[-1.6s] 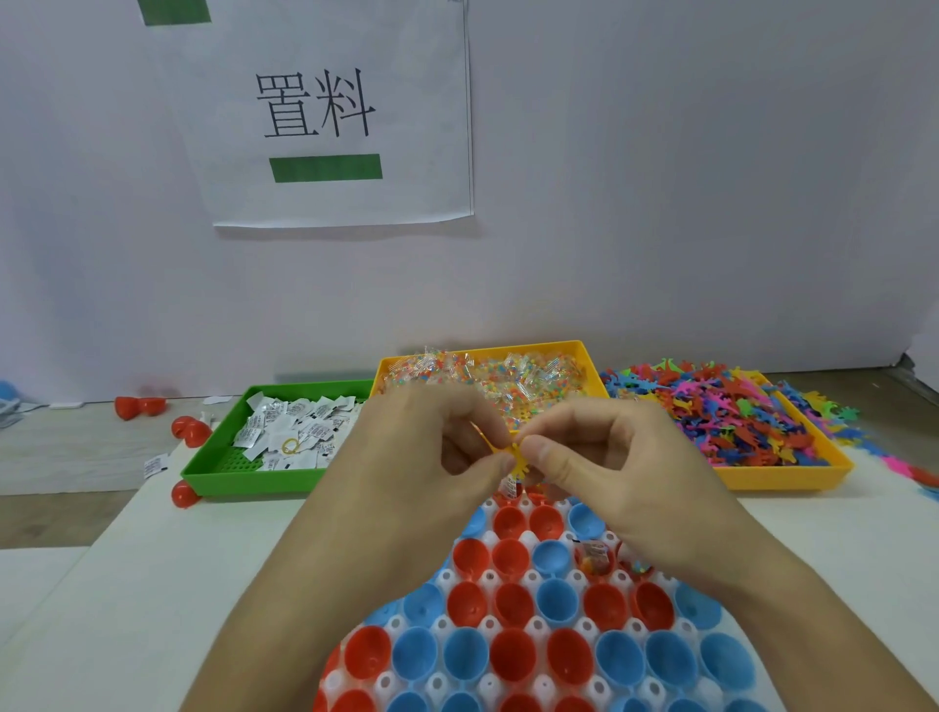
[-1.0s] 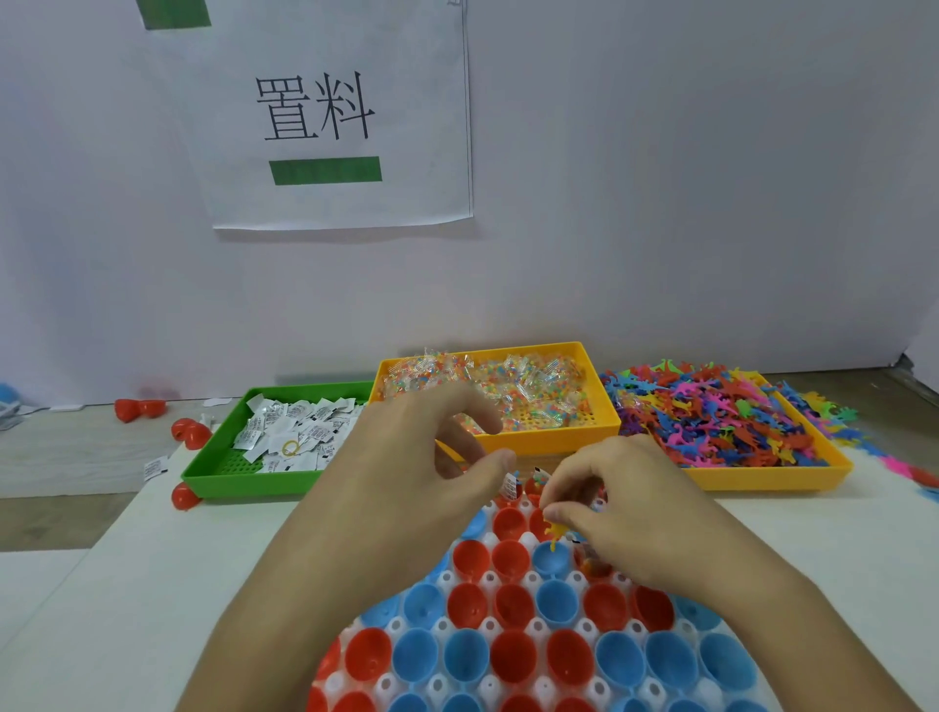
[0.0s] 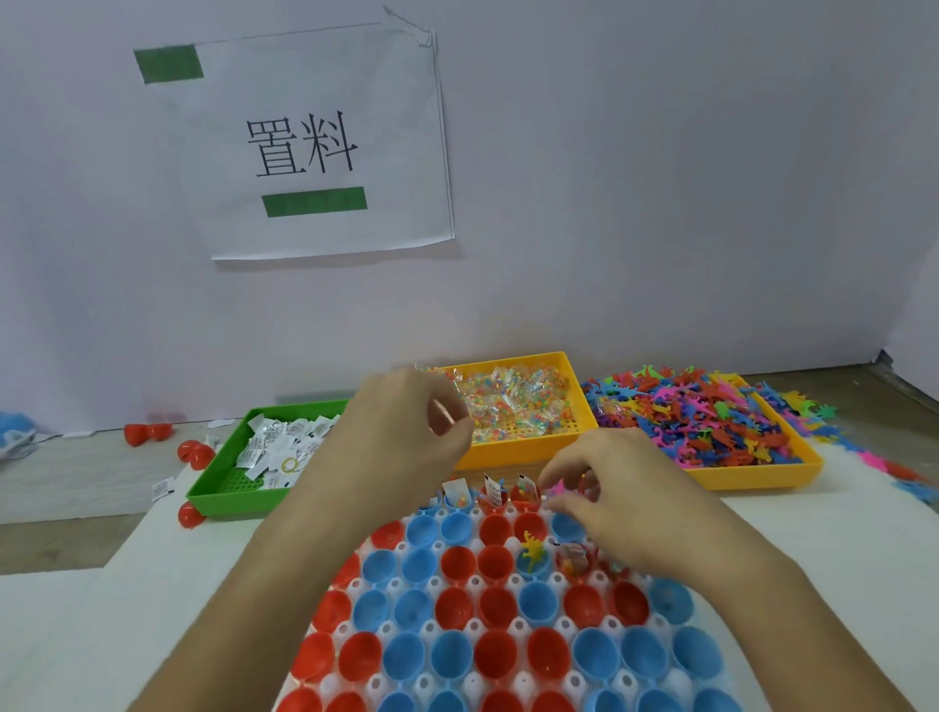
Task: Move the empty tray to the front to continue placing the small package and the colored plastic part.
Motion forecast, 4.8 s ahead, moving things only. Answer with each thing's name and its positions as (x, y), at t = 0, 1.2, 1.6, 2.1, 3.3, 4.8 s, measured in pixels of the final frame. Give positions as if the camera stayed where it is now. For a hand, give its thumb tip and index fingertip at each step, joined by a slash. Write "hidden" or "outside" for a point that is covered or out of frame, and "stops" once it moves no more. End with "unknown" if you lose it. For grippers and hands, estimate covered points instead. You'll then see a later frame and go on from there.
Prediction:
small clear packet of colored pieces: hidden (525, 411) (528, 420) (525, 416) (518, 497) (545, 557)
left hand: (471, 415)/(474, 427) (558, 418)/(542, 395) (532, 429)/(530, 405) (527, 421)/(525, 420) (520, 500)/(498, 491) (296, 437)/(305, 443)
right hand: (541, 488)/(528, 482) (544, 411)/(535, 403) (542, 407)/(524, 405) (530, 417)/(517, 401) (530, 474)/(516, 486) (539, 531)/(513, 546)

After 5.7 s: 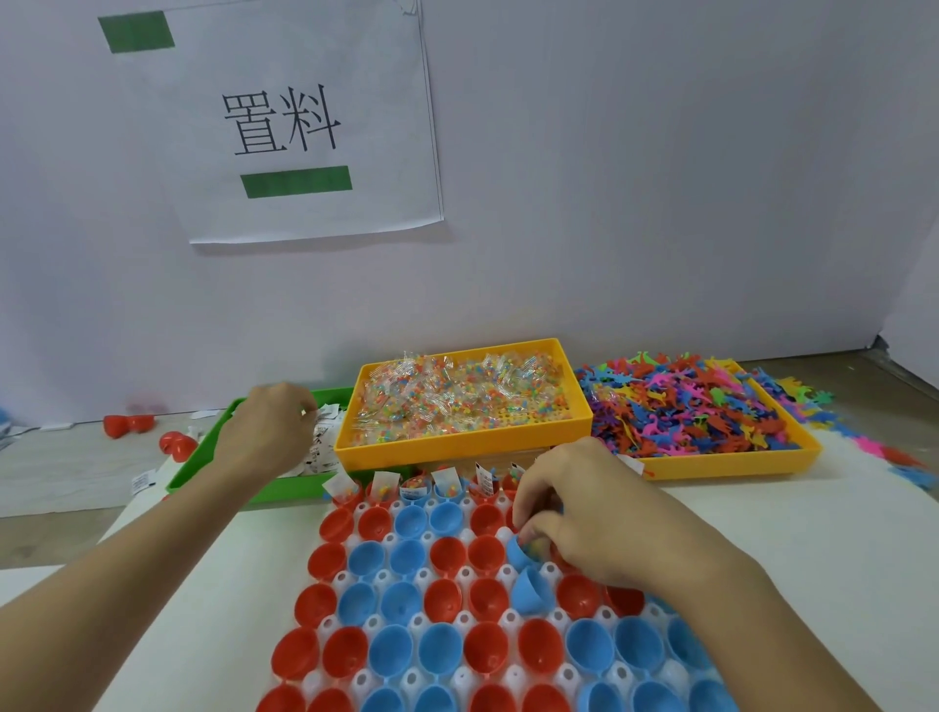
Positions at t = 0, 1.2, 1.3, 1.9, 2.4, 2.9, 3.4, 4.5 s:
small clear packet of colored pieces: (537, 546) (541, 543) (540, 543) (530, 545) (531, 545) (530, 543) (510, 475) (494, 484)
small white paper slip: hidden (409, 465) (447, 500) (500, 575) (502, 575) (501, 573) (491, 518) (444, 477)
left hand: (305, 406)/(313, 409) (426, 463)/(430, 477) (466, 499)/(466, 512) (509, 573)/(526, 568) (510, 579)/(528, 571) (510, 574)/(528, 565) (517, 514)/(534, 516) (469, 473)/(483, 484)
right hand: (523, 517)/(512, 528) (526, 509)/(516, 525) (526, 508)/(516, 527) (529, 503)/(518, 527) (529, 497)/(521, 525) (522, 504)/(500, 513) (504, 449)/(496, 452) (504, 472)/(494, 472)

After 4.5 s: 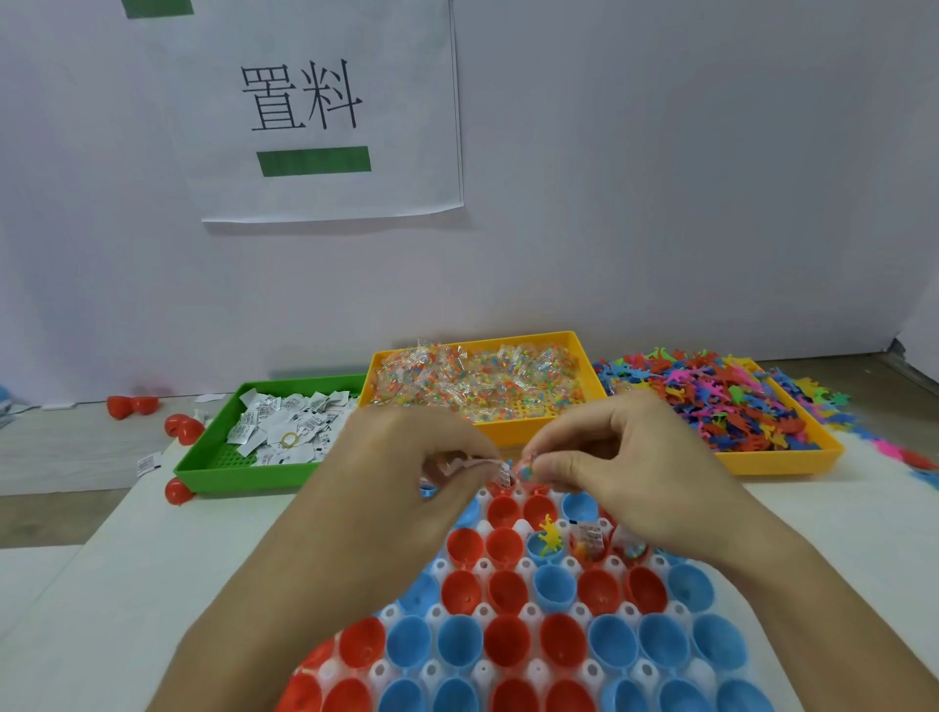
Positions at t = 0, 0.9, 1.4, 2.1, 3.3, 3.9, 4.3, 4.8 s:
small clear packet of colored pieces: (521, 474) (546, 542) (549, 544) (542, 548) stops
small white paper slip: (472, 465) (469, 468) (471, 470) (497, 478) (530, 510) (534, 510) (542, 523) (536, 532)
left hand: (498, 462)/(513, 473) (485, 466)/(499, 482) (487, 469)/(501, 483) (490, 482)/(509, 482) (481, 435)/(500, 433) (479, 436)/(499, 443) stops
right hand: (528, 463)/(520, 462) (526, 534)/(515, 528) (523, 515)/(515, 516) (512, 434)/(492, 430) (526, 491)/(520, 498) (544, 498)/(523, 496) (545, 512)/(529, 512) (537, 515)/(539, 530)

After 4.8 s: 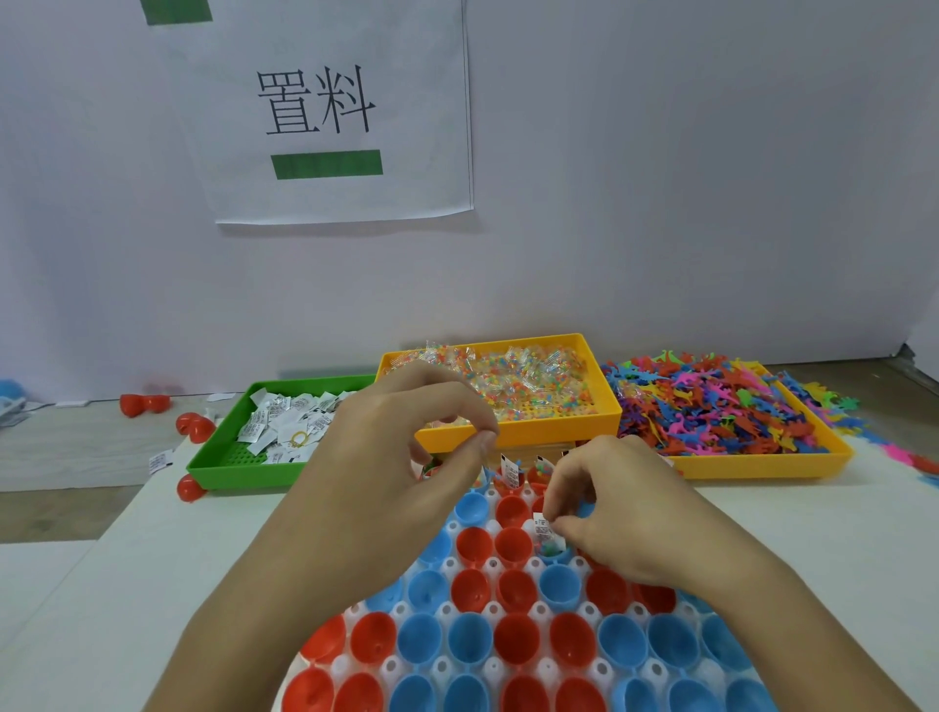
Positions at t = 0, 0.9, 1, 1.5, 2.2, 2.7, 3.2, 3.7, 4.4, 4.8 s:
blue plastic toy figure: hidden hidden hidden hidden (624, 391) (460, 436) (467, 475) (502, 514) (513, 543) (513, 543)
left hand: (490, 431)/(510, 441) (470, 426)/(493, 436) (458, 422)/(485, 430) (451, 414)/(474, 424) (484, 421)/(501, 410) (486, 441)/(491, 451) (491, 463)/(510, 498) (504, 519)/(528, 526) (513, 506)/(525, 497) (509, 383)/(494, 387)
right hand: (546, 515)/(549, 529) (574, 460)/(560, 462) (629, 429)/(607, 422) (703, 441)/(696, 437) (641, 384)/(644, 394) (644, 388)/(635, 390) (719, 464)/(698, 478) (729, 466)/(708, 476) (728, 468)/(707, 479) (734, 466)/(711, 469)

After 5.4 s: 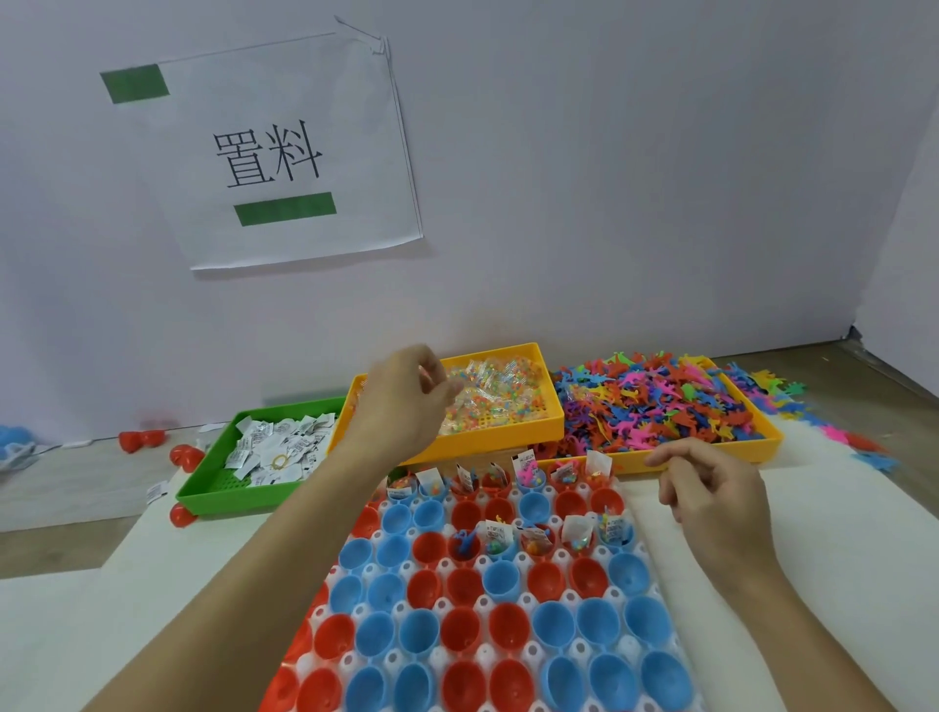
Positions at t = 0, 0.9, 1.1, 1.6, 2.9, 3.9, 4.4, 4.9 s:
small clear packet of colored pieces: (456, 382) (411, 449) (436, 448) (442, 442) (424, 437) (442, 514) (445, 527) (452, 536)
left hand: (460, 374)/(446, 386) (425, 458)/(429, 439) (443, 455)/(420, 436) (442, 427)/(452, 407) (425, 438)/(422, 426) (440, 503)/(442, 512) (452, 505)/(449, 513) (468, 516)/(466, 522)
right hand: (669, 458)/(645, 465) (604, 410)/(573, 426) (462, 394)/(449, 408) (442, 432)/(431, 415) (432, 417)/(415, 421) (474, 422)/(463, 421) (478, 428)/(466, 427) (491, 415)/(481, 417)

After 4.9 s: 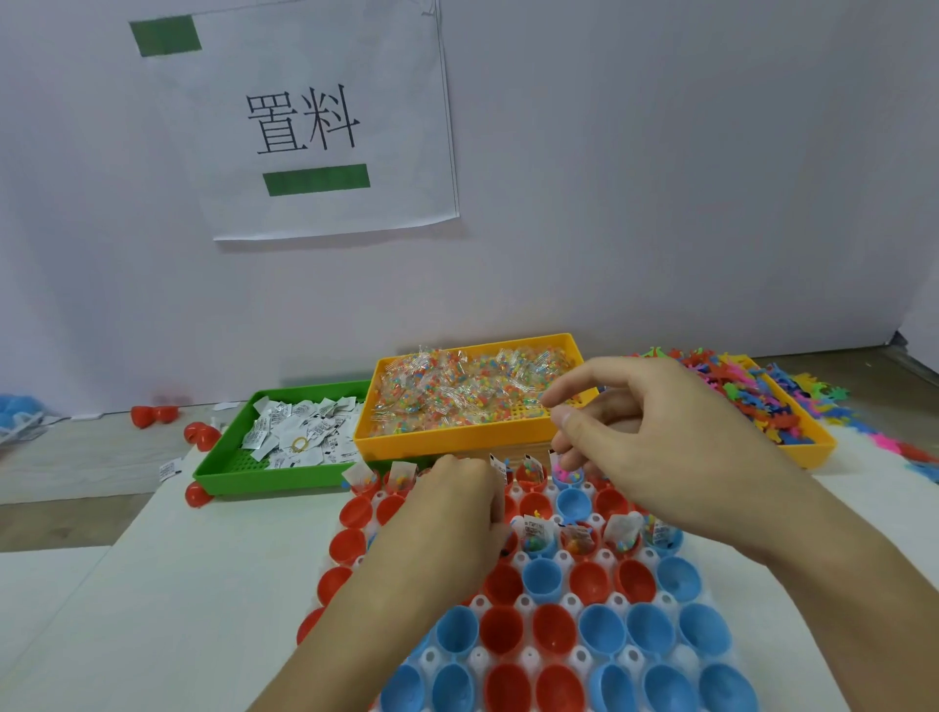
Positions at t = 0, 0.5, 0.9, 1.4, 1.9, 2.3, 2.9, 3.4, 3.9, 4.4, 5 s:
small white paper slip: hidden hidden hidden hidden (331, 424) (381, 415) (517, 481) (498, 521) (495, 537) (504, 543) (508, 539)
left hand: (506, 510)/(503, 516) (504, 491)/(510, 501) (336, 425)/(332, 430) (343, 448)/(341, 450) (330, 419)/(322, 440) (386, 401)/(387, 409) (524, 473)/(516, 474) (491, 507)/(493, 519) (501, 524)/(490, 540) (504, 530)/(500, 543) (498, 525)/(499, 538)
right hand: (549, 404)/(540, 406) (549, 404)/(541, 403) (558, 399)/(547, 397) (554, 406)/(544, 402) (548, 415)/(540, 402) (541, 426)/(530, 417) (511, 457)/(500, 463) (570, 412)/(554, 416) (592, 392)/(577, 399) (612, 379)/(599, 390) (619, 365)/(606, 377)

